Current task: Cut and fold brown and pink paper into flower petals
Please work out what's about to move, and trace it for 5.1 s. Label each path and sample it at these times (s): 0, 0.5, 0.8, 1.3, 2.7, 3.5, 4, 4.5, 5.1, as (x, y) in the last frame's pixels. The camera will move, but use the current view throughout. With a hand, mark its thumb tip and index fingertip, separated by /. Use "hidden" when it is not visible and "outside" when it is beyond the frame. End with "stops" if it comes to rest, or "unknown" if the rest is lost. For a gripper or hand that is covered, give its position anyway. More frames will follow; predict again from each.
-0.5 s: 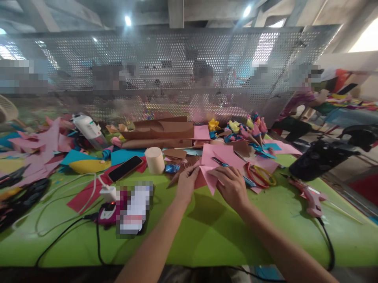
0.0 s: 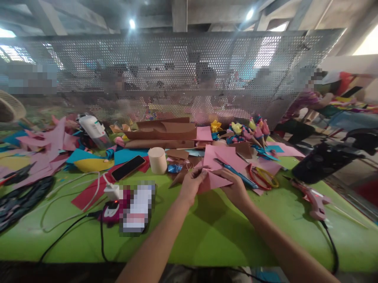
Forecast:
folded pink paper: (211, 180) (209, 176) (205, 174) (209, 176) (216, 185) (216, 187) (211, 181) (209, 177) (208, 176)
left hand: (209, 171)/(210, 168) (204, 167)/(201, 165) (201, 165)/(198, 164) (204, 168)/(201, 166) (216, 175)/(216, 174) (219, 179)/(217, 177) (211, 172)/(208, 174) (205, 167)/(201, 170) (206, 168)/(202, 168)
right hand: (220, 185)/(207, 173) (218, 183)/(207, 174) (224, 171)/(223, 164) (225, 171)/(222, 168) (215, 175)/(218, 180) (214, 175)/(215, 180) (215, 177)/(220, 182) (220, 170)/(218, 176) (220, 173)/(218, 169)

